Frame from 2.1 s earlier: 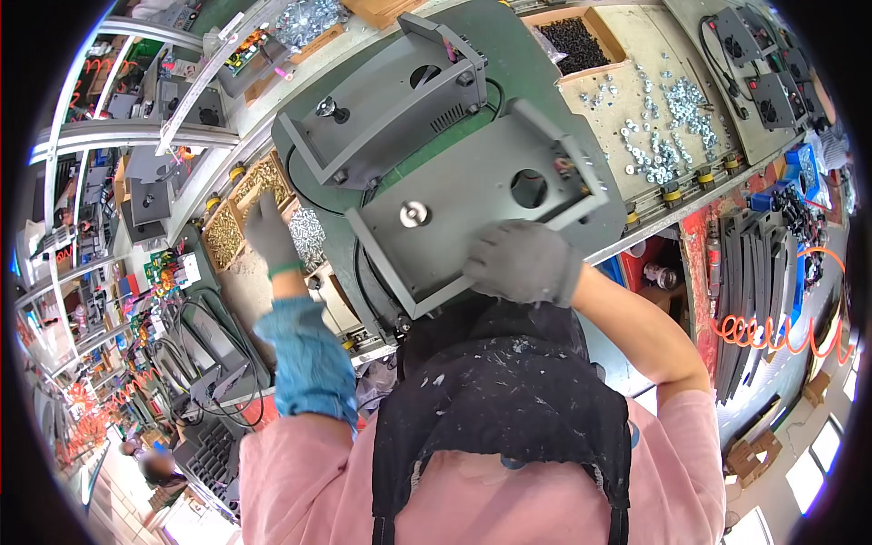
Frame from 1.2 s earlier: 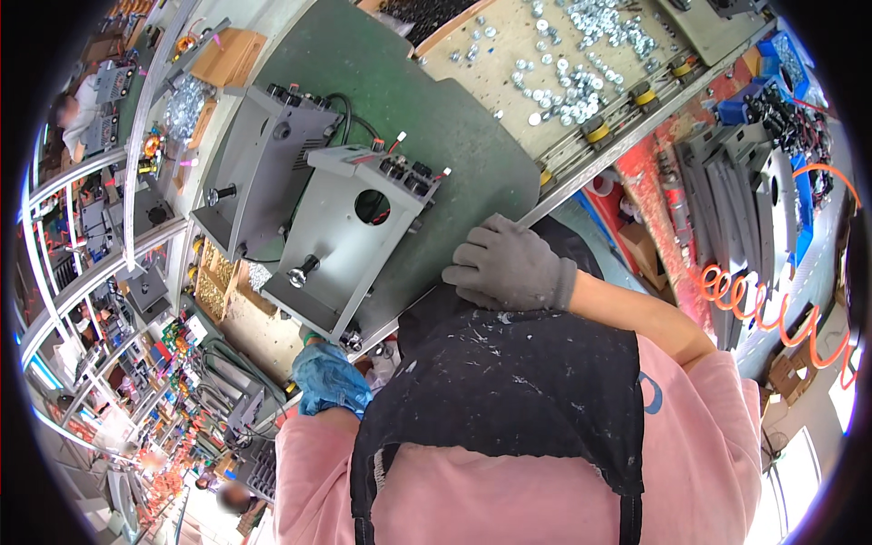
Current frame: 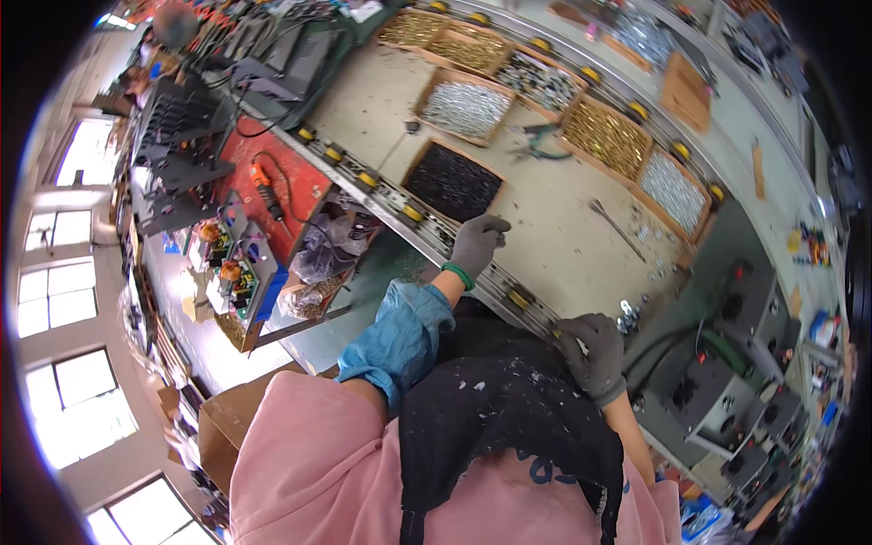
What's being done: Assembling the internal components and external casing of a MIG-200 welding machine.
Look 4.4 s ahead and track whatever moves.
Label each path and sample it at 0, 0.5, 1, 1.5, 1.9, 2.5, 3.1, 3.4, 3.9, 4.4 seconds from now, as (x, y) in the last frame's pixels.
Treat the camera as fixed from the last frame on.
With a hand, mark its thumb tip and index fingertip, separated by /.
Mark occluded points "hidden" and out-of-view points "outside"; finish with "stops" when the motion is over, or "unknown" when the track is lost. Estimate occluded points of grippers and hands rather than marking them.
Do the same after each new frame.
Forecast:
gray metal panel with circuit board and heatsink: (238, 283) (238, 283) (238, 283) (238, 283) (238, 283) (238, 283) (241, 282) (247, 276) (253, 278) (226, 263)
green conveyor pallet: (334, 61) (317, 56) (345, 31) (409, 81) (410, 164) (426, 159) (479, 178) stops
gray chassis base with red switch and power cord: hidden (300, 69) (309, 70) (372, 97) (470, 147) (520, 168) (568, 221) stops
left hand: (497, 234)/(506, 227) (318, 122)/(298, 111) (313, 119)/(306, 114) (375, 160)/(364, 148) (471, 224)/(482, 218) (303, 227)/(353, 218) (187, 234)/(190, 227) (203, 204)/(209, 194) (227, 201)/(228, 179) (215, 248)/(211, 237)
right hand: (564, 335)/(563, 327) (486, 244)/(482, 234) (470, 203)/(466, 194) (514, 245)/(509, 236) (484, 274)/(487, 248) (360, 203)/(370, 190) (295, 284)/(297, 289) (294, 289)/(296, 294) (280, 298)/(290, 295) (265, 279)/(261, 275)

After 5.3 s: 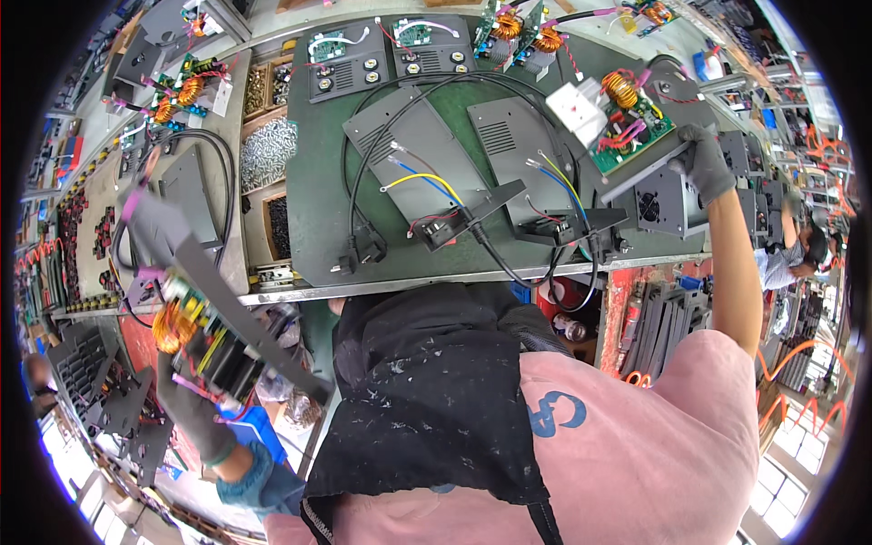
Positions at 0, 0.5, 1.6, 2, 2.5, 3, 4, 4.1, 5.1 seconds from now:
gray metal panel with circuit board and heatsink: (629, 120) (555, 164) (529, 127) (529, 127) (529, 127) (529, 127) (559, 150) (561, 159) (540, 151)
gray metal panel with circuit board and heatsink: (211, 313) (349, 166) (444, 139) (431, 161) (429, 157) (417, 161) stops
gray chassis base with red switch and power cord: (429, 170) (429, 170) (406, 184) (438, 220) (437, 216) (436, 208) stops
left hand: (183, 356)/(183, 339) (262, 167)/(270, 159) (472, 238)/(478, 205) (366, 187)/(352, 174) (348, 135)/(346, 133) (312, 109)/(285, 94) (538, 210)/(540, 218) (535, 209)/(539, 217) (555, 223)/(555, 218)
right hand: (684, 127)/(679, 132) (546, 113)/(566, 108) (460, 116)/(465, 98) (459, 153)/(457, 117) (463, 158)/(455, 112) (532, 110)/(563, 61) (575, 134)/(583, 96) (582, 143)/(591, 103) (548, 156)/(563, 117)

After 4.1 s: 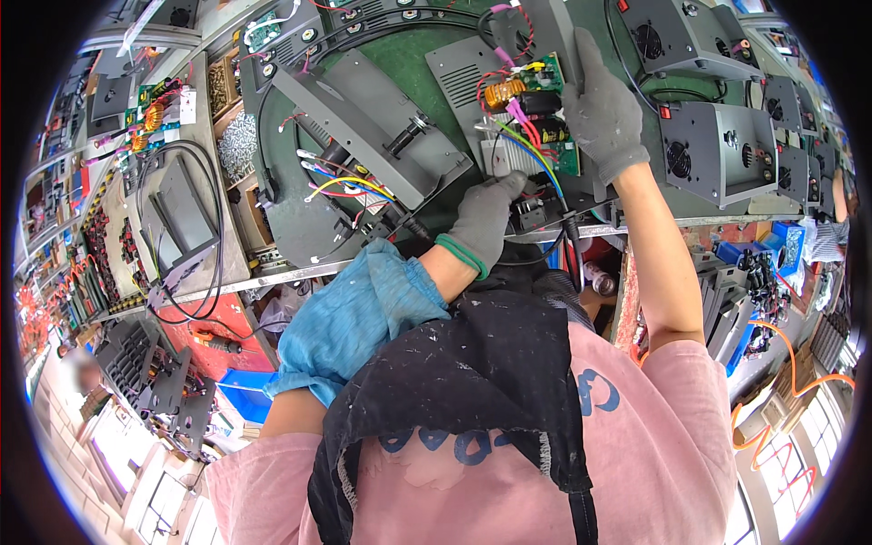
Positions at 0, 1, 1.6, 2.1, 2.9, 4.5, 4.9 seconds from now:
gray metal panel with circuit board and heatsink: (534, 109) (497, 104) (503, 104) (502, 100) hidden hidden hidden
gray metal panel with circuit board and heatsink: hidden hidden hidden hidden (194, 412) (94, 299) (77, 245)
left hand: (517, 170)/(526, 177) (531, 194)/(535, 184) (521, 227)/(522, 200) (307, 279)/(312, 255) (219, 383)/(216, 379) (92, 363)/(91, 342) (170, 260)/(187, 252)
right hand: (572, 82)/(579, 28) (518, 105)/(537, 52) (545, 123)/(561, 66) (529, 57)/(547, 5) (205, 352)/(198, 334) (86, 295)/(79, 287) (73, 203)/(62, 188)

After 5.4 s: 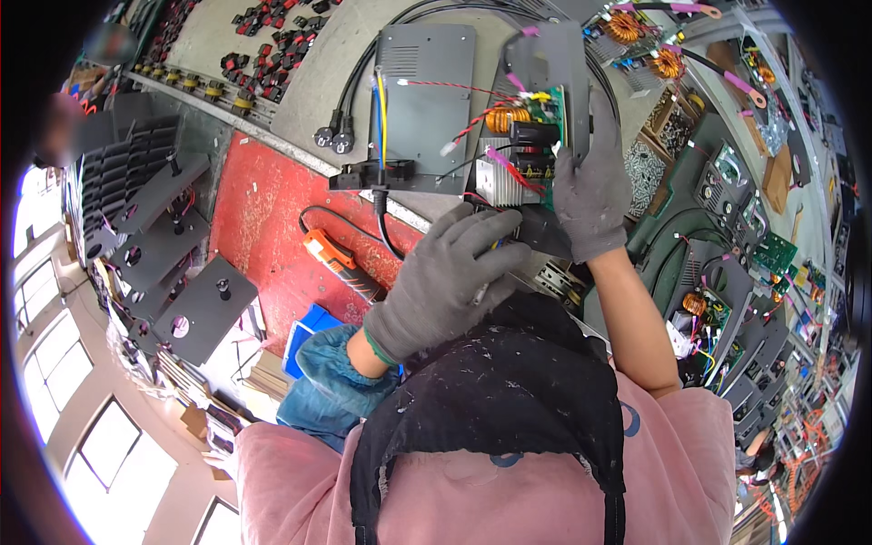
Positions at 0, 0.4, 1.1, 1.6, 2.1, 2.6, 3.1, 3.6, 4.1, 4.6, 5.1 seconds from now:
gray metal panel with circuit board and heatsink: (204, 308) (204, 308) (173, 280) (333, 9) (443, 32) (404, 79) (418, 81) stops
gray chassis base with red switch and power cord: (531, 218) (515, 191) stops
pair of small green circuit boards with pink-tipped leads: (774, 266) (774, 266) (774, 266) (774, 266) (774, 266) (774, 266) (774, 266) (774, 266) (774, 263) (790, 265) (720, 144)
left hand: (506, 289)/(525, 256) (303, 275)/(276, 254) (146, 330)/(148, 324) (202, 74)/(236, 33) (415, 172)/(421, 153) (380, 145)/(389, 132) (413, 122)/(378, 115) (405, 109)/(372, 106) (319, 253)/(290, 243) (357, 412)/(342, 409) (352, 448)/(340, 449)
right hand: (569, 144)/(603, 92) (543, 177)/(591, 135) (339, 175)/(307, 119) outside (472, 1)/(481, 0) (399, 90)/(434, 59) (444, 143)/(476, 92) (668, 305)/(688, 283) (796, 291)/(794, 294) (824, 272)/(819, 270) unknown

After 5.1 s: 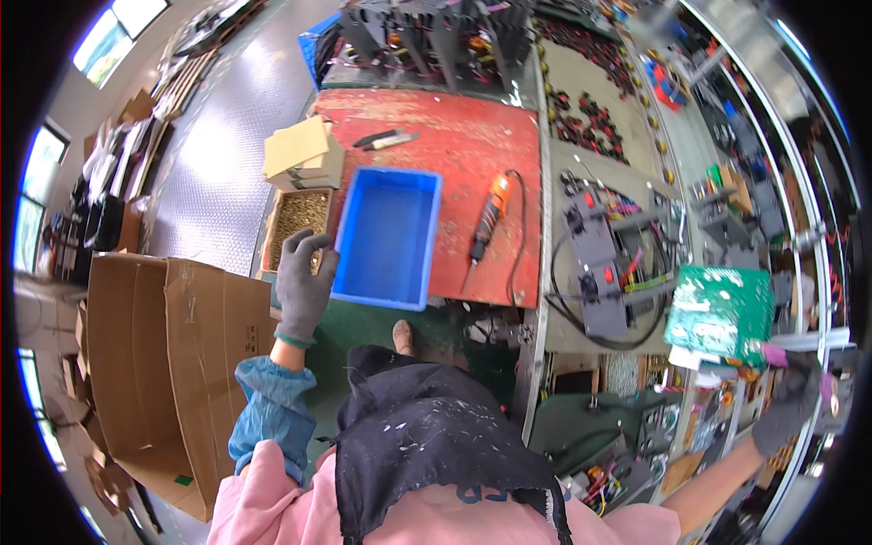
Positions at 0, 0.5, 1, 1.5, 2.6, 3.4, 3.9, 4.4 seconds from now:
pair of small green circuit boards with pink-tipped leads: (719, 316) (482, 101) (454, 102) (462, 102) stops
gray metal plate with round hole and spindle: hidden hidden (206, 392) (206, 392) (206, 392) (205, 388) (164, 305) (174, 159)
gray metal plate with round hole and spindle: hidden hidden (232, 373) (232, 373) (240, 384) (227, 378) (221, 379) (257, 375)
left hand: (330, 255)/(322, 240) (215, 342)/(205, 336) (154, 437)/(151, 438) (215, 383)/(216, 385) (251, 361)/(253, 359) (208, 385)/(209, 385) (207, 345)/(212, 340) (254, 371)/(255, 371)
right hand: (815, 368)/(807, 351) (515, 74)/(518, 82) (452, 76)/(456, 73) (171, 270)/(168, 260) (170, 320)/(163, 313) (191, 337)/(190, 327) (169, 313)/(167, 303) (121, 149)/(130, 121)

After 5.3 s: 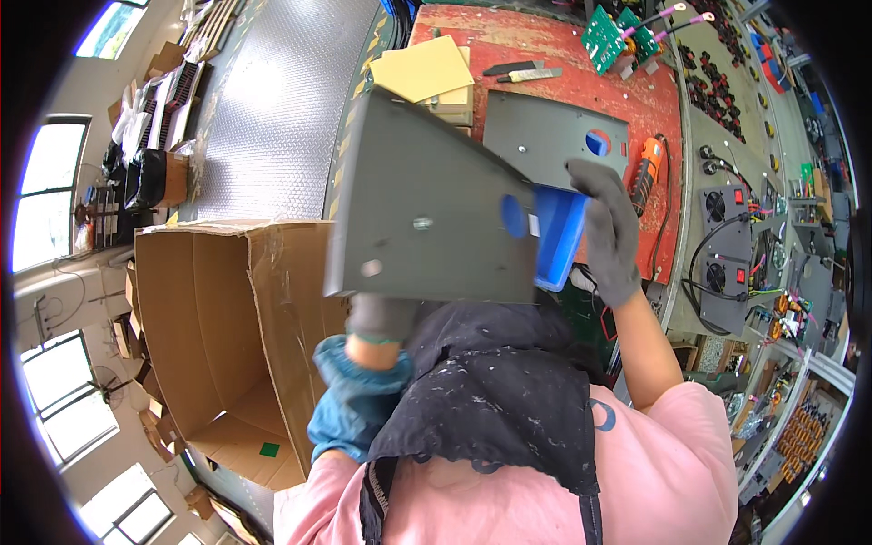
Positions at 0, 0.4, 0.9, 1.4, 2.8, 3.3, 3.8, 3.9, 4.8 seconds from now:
gray metal plate with round hole and spindle: (433, 211) (540, 235) (531, 234) (527, 244) stops
yellow insulation sheet: (420, 68) (420, 68) (420, 68) (420, 68) (542, 131) (546, 125) stops
yellow insulation sheet: hidden hidden hidden (436, 63) (436, 63) (436, 63) (504, 148) (513, 202) (529, 213)
left hand: (374, 265)/(398, 241) (464, 237)/(465, 224) (491, 191)/(470, 163) (440, 118)/(411, 91) (507, 130)/(488, 135) (501, 132)/(483, 142) (447, 178)/(452, 194) (467, 206)/(461, 218) (480, 210)/(470, 211)
right hand: (561, 214)/(565, 173) (532, 277)/(514, 257) (545, 195)/(547, 176) (525, 145)/(532, 133) (580, 156)/(586, 162) (506, 94)/(521, 82) (549, 215)/(549, 193) (556, 251)/(558, 236) (554, 255)/(561, 255)

